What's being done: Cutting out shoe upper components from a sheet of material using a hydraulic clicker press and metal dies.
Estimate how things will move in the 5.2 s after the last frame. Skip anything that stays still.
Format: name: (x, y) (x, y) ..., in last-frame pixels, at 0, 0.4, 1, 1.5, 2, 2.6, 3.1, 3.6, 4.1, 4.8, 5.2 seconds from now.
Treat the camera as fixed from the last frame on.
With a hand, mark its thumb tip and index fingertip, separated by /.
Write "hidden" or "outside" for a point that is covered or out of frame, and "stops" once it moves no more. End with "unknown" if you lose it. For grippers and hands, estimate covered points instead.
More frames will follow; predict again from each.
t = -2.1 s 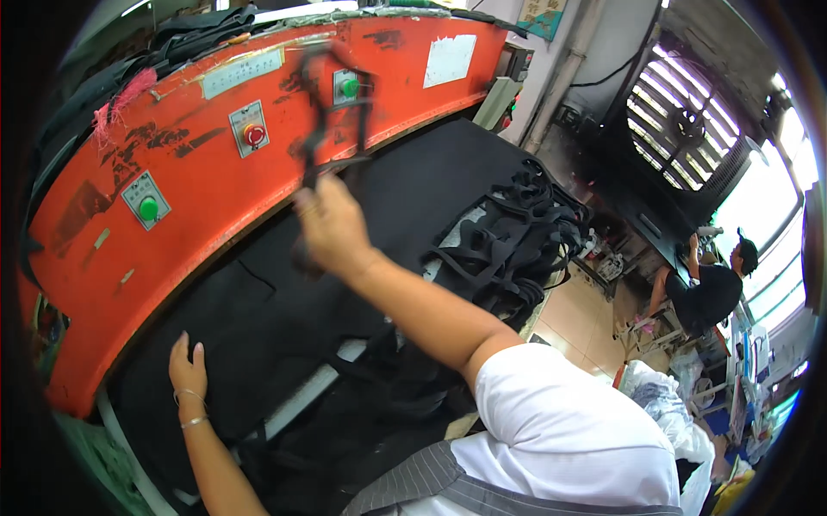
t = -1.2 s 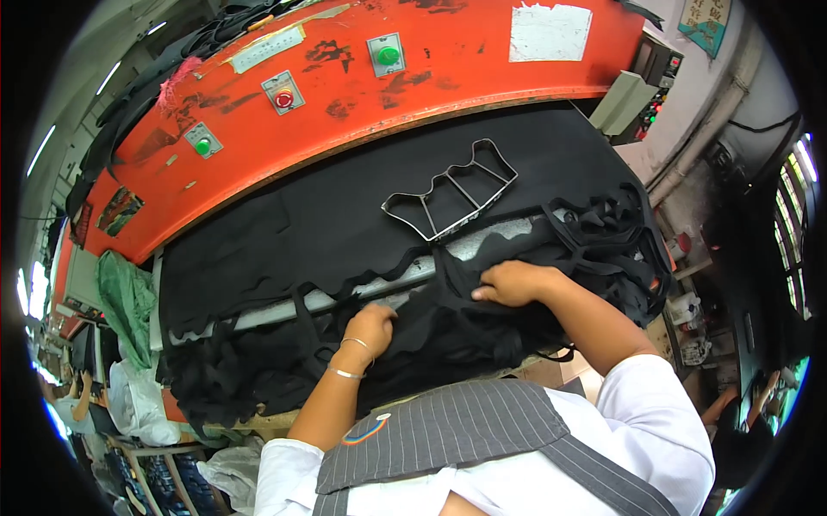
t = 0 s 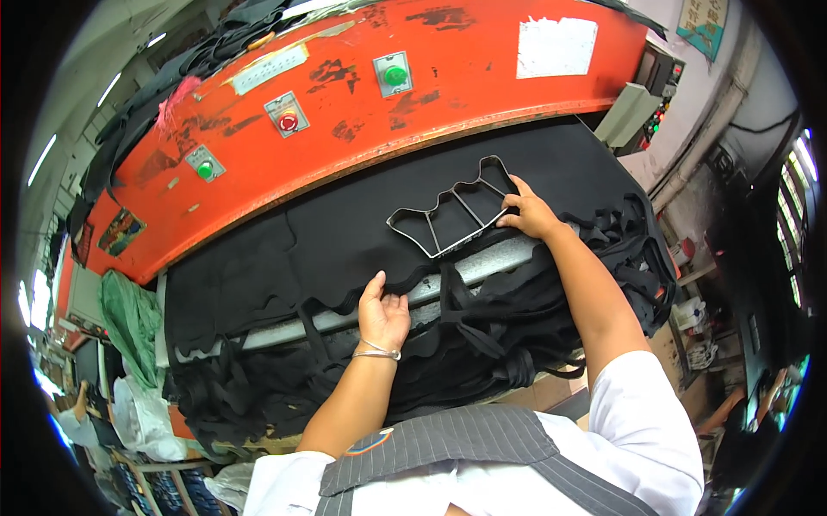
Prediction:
metal cutting die: (452, 213) (456, 211) (456, 211) (449, 206) (402, 209) (354, 235) (354, 219) (348, 207) (348, 207) (348, 207) (366, 234)
black fabric sheet: (407, 271) (450, 250) (420, 229) (378, 268) (378, 268) (378, 268) (365, 269) (360, 254) (360, 254) (347, 273) (342, 264)
grey sliding cutting board: (416, 292) (416, 292) (416, 292) (416, 292) (416, 292) (416, 292) (333, 275) (333, 205) (333, 205) (346, 245) (363, 288)
left hand: (380, 273)/(386, 272) (344, 268)/(351, 261) (380, 283)/(391, 288) (339, 311)/(337, 304) (317, 287)/(311, 277) (321, 277)/(314, 270) (316, 261)/(310, 256) (203, 191)/(208, 190) (297, 295)/(293, 307) (334, 336)/(329, 346) (309, 272)/(307, 270)
right hand: (501, 225)/(505, 210) (551, 253)/(578, 224) (536, 248)/(554, 241) (508, 214)/(503, 185) (467, 221)/(475, 214) (414, 247)/(423, 234) (416, 228)/(413, 214) (397, 47)/(414, 23) (397, 110)/(403, 84) (449, 253)/(457, 246) (393, 247)/(388, 234)

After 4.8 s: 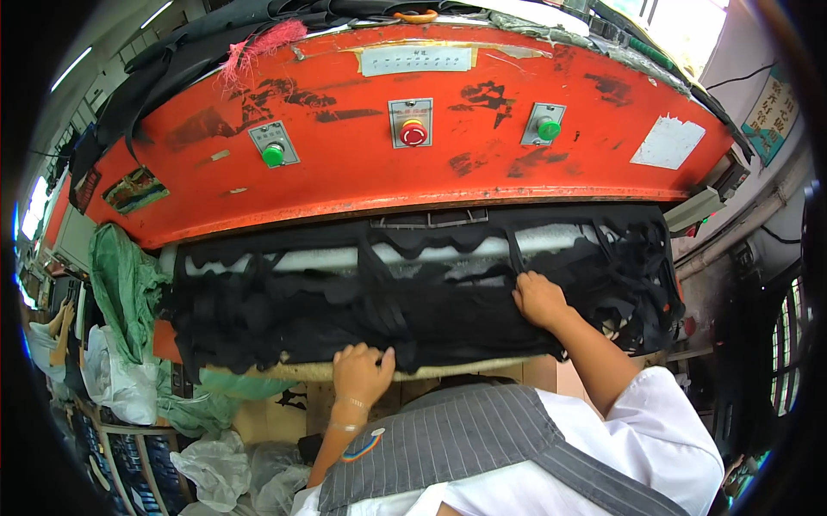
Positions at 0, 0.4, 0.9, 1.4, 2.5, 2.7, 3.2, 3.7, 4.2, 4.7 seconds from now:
metal cutting die: (429, 218) (438, 251) (421, 252) (449, 194) (437, 184) (427, 209) (427, 209) (427, 209) (427, 209) (443, 240)
black fabric sheet: (413, 290) (434, 302) (434, 302) (434, 302) (404, 273) (410, 274) (410, 274) (452, 292) (427, 315) (427, 315)
grey sliding cutting board: (413, 255) (434, 316) (434, 316) (434, 316) (394, 300) (404, 303) (404, 303) (446, 279) (591, 303) (591, 303)
left hand: (389, 354)/(379, 359) (386, 293)/(382, 288) (381, 286)/(376, 284) (389, 260)/(384, 244) (376, 212)/(371, 207) (348, 207)/(341, 199) (319, 212)/(309, 233) (383, 382)/(370, 388) (366, 410)/(358, 405) (397, 281)/(398, 273)
right hand: (514, 293)/(521, 287) (478, 287)/(474, 270) (459, 305)/(464, 284) (467, 243)/(472, 224) (484, 210)/(492, 198) (516, 170)/(523, 157) (540, 141)/(560, 121) (508, 302)/(511, 290) (533, 312)/(540, 286) (446, 282)/(454, 279)

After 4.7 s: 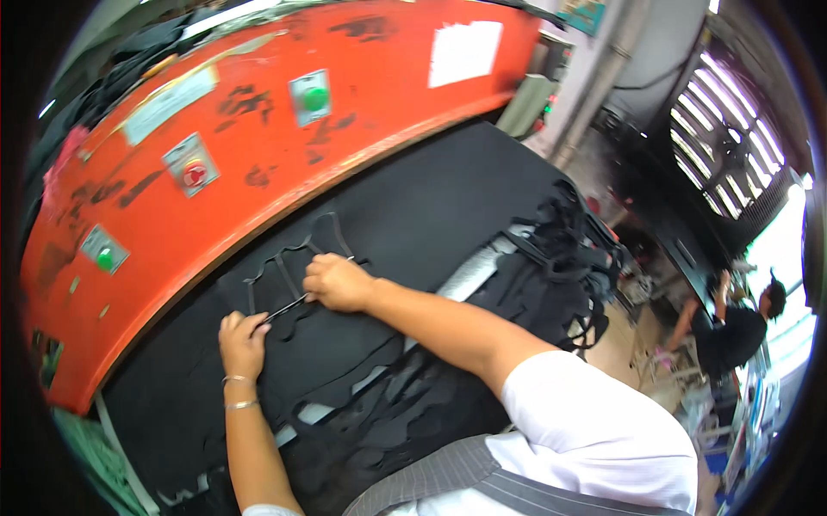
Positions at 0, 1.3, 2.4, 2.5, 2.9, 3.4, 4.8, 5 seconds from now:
metal cutting die: (297, 267) (401, 172) (391, 161) (391, 161) (391, 161) (388, 171) (381, 191) (377, 198)
black fabric sheet: (362, 329) (362, 329) (427, 217) (416, 222) (364, 251) (341, 280) (345, 285) (338, 288)
grey sliding cutting board: (368, 381) (368, 381) (368, 381) (368, 381) (368, 381) (368, 381) (363, 279) (348, 273)
left hand: (267, 328)/(262, 319) (243, 296)/(225, 280) (309, 259)/(280, 244) (315, 256)/(287, 239) (312, 224)/(295, 194) (367, 262)/(339, 254) (360, 246)/(336, 239) (302, 243)/(275, 242)
right hand: (311, 301)/(317, 294) (369, 142)/(356, 148) (516, 175)/(527, 156) (527, 169)/(527, 150) (475, 162)/(471, 134) (446, 178)/(462, 176) (453, 190)/(438, 154) (437, 175)/(425, 140)

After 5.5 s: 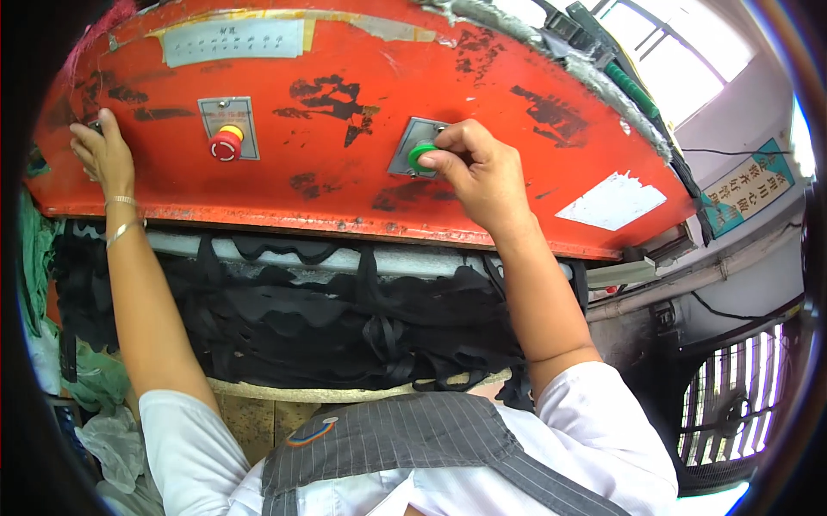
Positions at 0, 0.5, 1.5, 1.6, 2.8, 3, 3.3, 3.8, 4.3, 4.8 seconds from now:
metal cutting die: hidden hidden (414, 296) (414, 298) (432, 249) (430, 256) (435, 251) (431, 245) (434, 260) hidden
black fabric sheet: (323, 316) (347, 304) (330, 328) (330, 328) (330, 328) (330, 328) (330, 328) (334, 321) (329, 313) (329, 313)
grey sliding cutting board: (329, 261) (356, 257) (357, 393) (357, 393) (357, 393) (357, 393) (357, 393) (342, 381) (334, 375) (334, 375)
left hand: (109, 111)/(70, 133) (350, 358)/(337, 362) (361, 344)/(356, 329) (364, 344)/(358, 330) (377, 339)/(375, 319) (362, 302)/(353, 275) (366, 287)/(357, 271) (362, 277)/(355, 259) (302, 241)/(290, 226) (116, 178)/(85, 147)
right hand: (421, 158)/(439, 149) (440, 197)/(458, 183) (442, 338)/(448, 311) (436, 340)/(439, 312) (459, 290)/(469, 256) (473, 298)/(506, 245) (480, 296)/(506, 255) (480, 285)/(502, 243) (496, 279)/(520, 253) (376, 157)/(385, 157)

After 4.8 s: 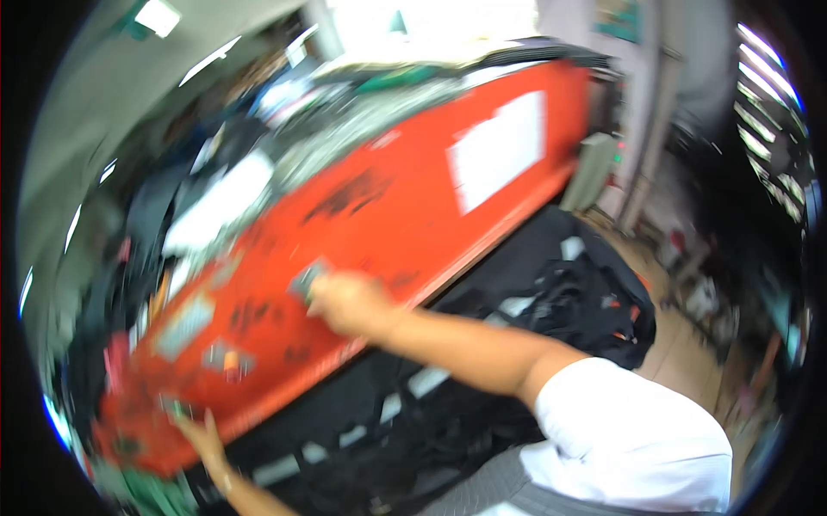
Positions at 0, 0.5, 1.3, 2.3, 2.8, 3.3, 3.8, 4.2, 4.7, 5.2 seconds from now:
metal cutting die: hidden hidden hidden (413, 289) (412, 291) (400, 287) (431, 200) (539, 251) (526, 264) (529, 271)
black fabric sheet: (420, 381) (472, 312) (448, 331) (415, 350) stops
grey sliding cutting board: (413, 387) (493, 321) (470, 338) (437, 394) stops
left hand: (202, 411)/(167, 405) (468, 412)/(465, 399) (468, 418)/(458, 422) (390, 332)/(382, 333) (392, 334)/(384, 336) (390, 324)/(385, 321) (404, 312)/(381, 300) (491, 300)/(477, 285) (496, 322)/(492, 315) (502, 319)/(489, 312)
right hand: (316, 307)/(321, 302) (473, 439)/(471, 425) (561, 408)/(560, 402) (468, 280)/(469, 277) (452, 308)/(426, 242) (449, 303)/(438, 279) (456, 258)/(463, 248) (525, 231)/(523, 237) (562, 256)/(563, 236) (563, 272)/(566, 262)

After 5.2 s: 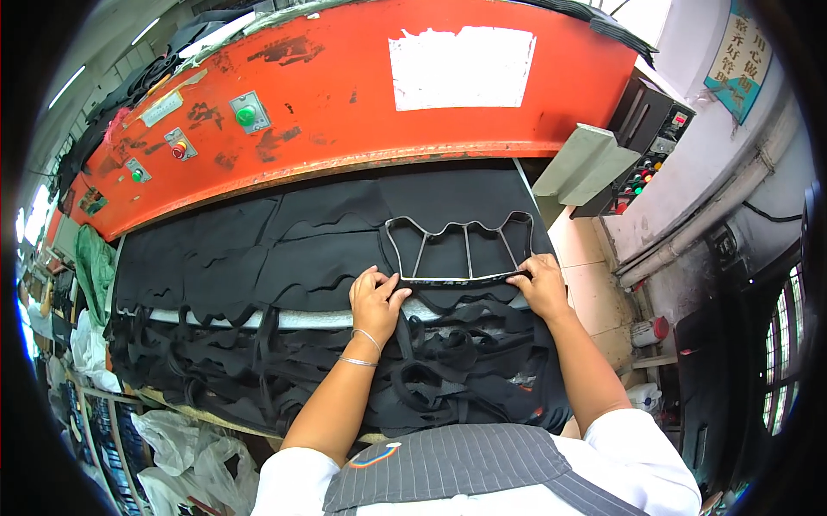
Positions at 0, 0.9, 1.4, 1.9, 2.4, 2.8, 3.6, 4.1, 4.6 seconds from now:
metal cutting die: (461, 250) (445, 207) (445, 207) hidden hidden hidden (454, 243) (474, 215) (452, 202)
black fabric sheet: (336, 303) (336, 303) (336, 303) (336, 303) (348, 254) (344, 251) (348, 282) stops
grey sliding cutting board: (317, 320) (317, 320) (317, 320) (317, 320) (293, 174) (323, 196) (323, 300) stops
left hand: (407, 293)/(397, 277) (391, 241)/(384, 227) (131, 201)/(124, 211) (133, 181)/(129, 196) (356, 277)/(355, 275) (365, 288)/(351, 285) (414, 282)/(404, 271) (429, 272)/(422, 251) (407, 241)/(399, 228)
right hand: (511, 280)/(522, 270) (516, 242)/(515, 212) (254, 160)/(250, 128) (247, 129)/(244, 121) (451, 188)/(468, 161) (522, 246)/(529, 230) (478, 288)/(480, 269) (519, 264)/(519, 251) (479, 236)/(479, 220)

